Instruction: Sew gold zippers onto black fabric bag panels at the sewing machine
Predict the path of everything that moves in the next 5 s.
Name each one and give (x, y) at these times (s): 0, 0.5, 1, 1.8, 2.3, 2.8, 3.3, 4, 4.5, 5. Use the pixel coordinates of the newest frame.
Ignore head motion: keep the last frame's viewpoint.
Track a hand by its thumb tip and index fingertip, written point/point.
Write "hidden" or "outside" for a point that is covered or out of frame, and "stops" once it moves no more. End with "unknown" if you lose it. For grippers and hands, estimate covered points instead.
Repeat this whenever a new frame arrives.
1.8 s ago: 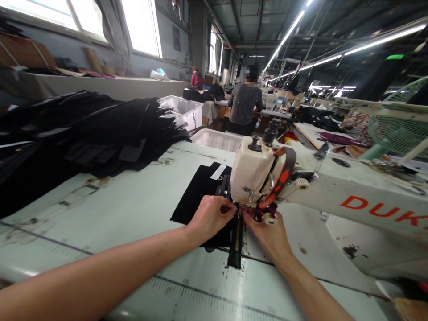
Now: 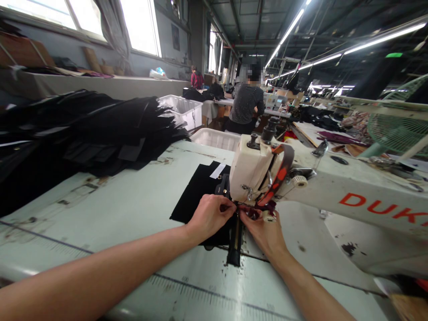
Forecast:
black fabric bag panel with gold zipper: (208, 206) (208, 206) (208, 206) (208, 206) (208, 206) (208, 206) (208, 206) (200, 201) (191, 202) (191, 202)
left hand: (232, 207)/(237, 212) (232, 208)/(237, 212) (233, 209)/(237, 211) (232, 208)/(237, 211) (232, 209)/(238, 213) (233, 209)/(238, 212) (232, 209)/(236, 211) (217, 206)/(222, 212) (232, 208)/(235, 209) (230, 210)/(235, 209)
right hand: (241, 209)/(240, 210) (239, 208)/(237, 209) (240, 208)/(239, 207) (240, 209)/(238, 208) (242, 208)/(240, 209) (240, 209)/(237, 210) (247, 208)/(248, 213) (253, 215)/(242, 214) (236, 232)/(225, 229) (240, 205)/(246, 214)

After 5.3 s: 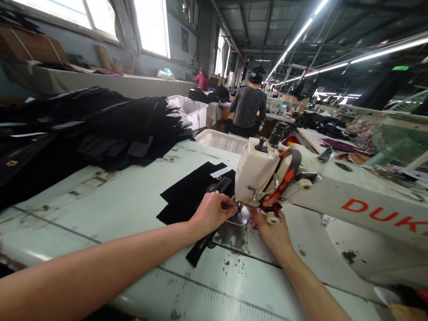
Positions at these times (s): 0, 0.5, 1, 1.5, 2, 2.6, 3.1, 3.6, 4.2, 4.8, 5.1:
right hand: (253, 207)/(255, 216) (258, 210)/(261, 222) (253, 207)/(254, 216) (245, 211)/(242, 210) (245, 209)/(241, 210) (245, 209)/(243, 213) (245, 210)/(241, 210) (249, 208)/(250, 217) (245, 210)/(243, 211) stops

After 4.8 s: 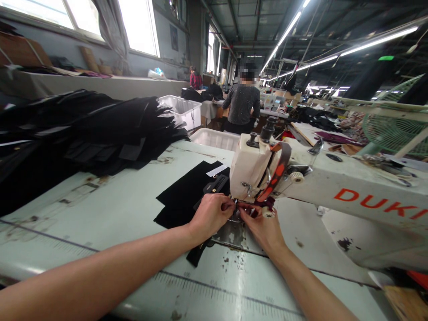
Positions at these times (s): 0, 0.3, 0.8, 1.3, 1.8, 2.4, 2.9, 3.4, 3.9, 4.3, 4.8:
left hand: (231, 207)/(237, 212) (231, 206)/(237, 211) (237, 209)/(239, 212) (239, 211)/(242, 210) (231, 208)/(237, 211) stops
right hand: (240, 207)/(238, 208) (240, 207)/(238, 209) (248, 203)/(243, 216) (241, 206)/(244, 226) (250, 205)/(247, 218) (252, 206)/(246, 214) (248, 205)/(246, 214) (241, 208)/(238, 209) stops

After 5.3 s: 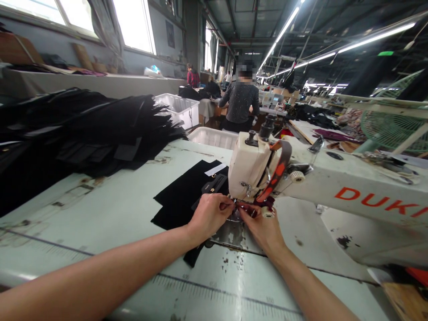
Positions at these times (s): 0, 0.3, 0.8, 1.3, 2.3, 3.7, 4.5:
black fabric bag panel with gold zipper: (189, 201) (189, 201) (189, 201) (194, 201) (201, 226) (200, 233) (198, 233)
left hand: (230, 206)/(236, 212) (230, 205)/(236, 212) (233, 208)/(237, 209) (214, 215)/(221, 204) (235, 266)/(233, 231) outside/(245, 236) (230, 236)/(232, 246)
right hand: (239, 206)/(237, 207) (240, 207)/(236, 207) (240, 208)/(238, 209) (259, 202)/(260, 209) (251, 218)/(255, 229) (254, 215)/(254, 222) (258, 215)/(253, 213)

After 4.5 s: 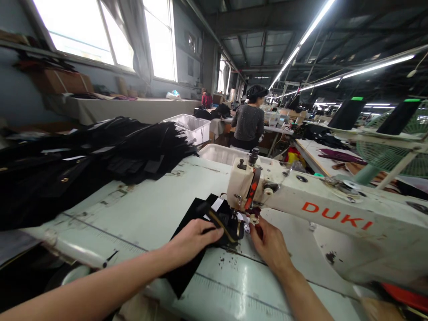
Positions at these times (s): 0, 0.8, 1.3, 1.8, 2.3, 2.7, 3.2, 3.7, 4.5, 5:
black fabric bag panel with gold zipper: (203, 232) (201, 227) (205, 228) (205, 230) (204, 232) (203, 232) (205, 233) (204, 235) (199, 228) (198, 244)
small metal thread snips: hidden hidden hidden (331, 260) (241, 232) (234, 229) (232, 229) (233, 235) (292, 313) outside
left hand: (225, 234)/(226, 243) (214, 210)/(221, 215) (215, 213)/(223, 220) (211, 215)/(222, 222) (210, 215)/(220, 221) (210, 215)/(219, 223) (210, 217)/(219, 222) (211, 217)/(219, 224) (206, 211)/(212, 216) unknown
right hand: (252, 224)/(248, 222) (232, 227)/(231, 224) unknown

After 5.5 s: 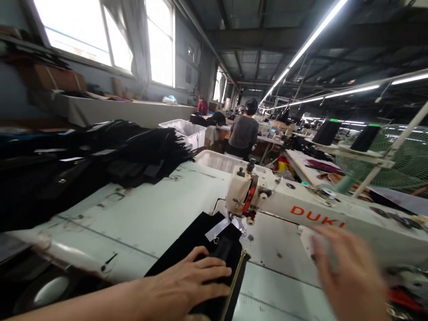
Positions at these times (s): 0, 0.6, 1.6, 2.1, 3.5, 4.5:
black fabric bag panel with gold zipper: (199, 266) (203, 232) (203, 232) (202, 232) (204, 228) (204, 229)
left hand: outside/(237, 298) (222, 248)/(229, 228) (220, 261)/(237, 239) (222, 259)/(237, 239) (213, 250)/(224, 252) (205, 254)/(226, 256)
right hand: (317, 254)/(316, 232) (248, 226)/(243, 223) (235, 248)/(230, 235) (236, 248)/(229, 235) (234, 267)/(227, 246) (235, 268)/(225, 262)

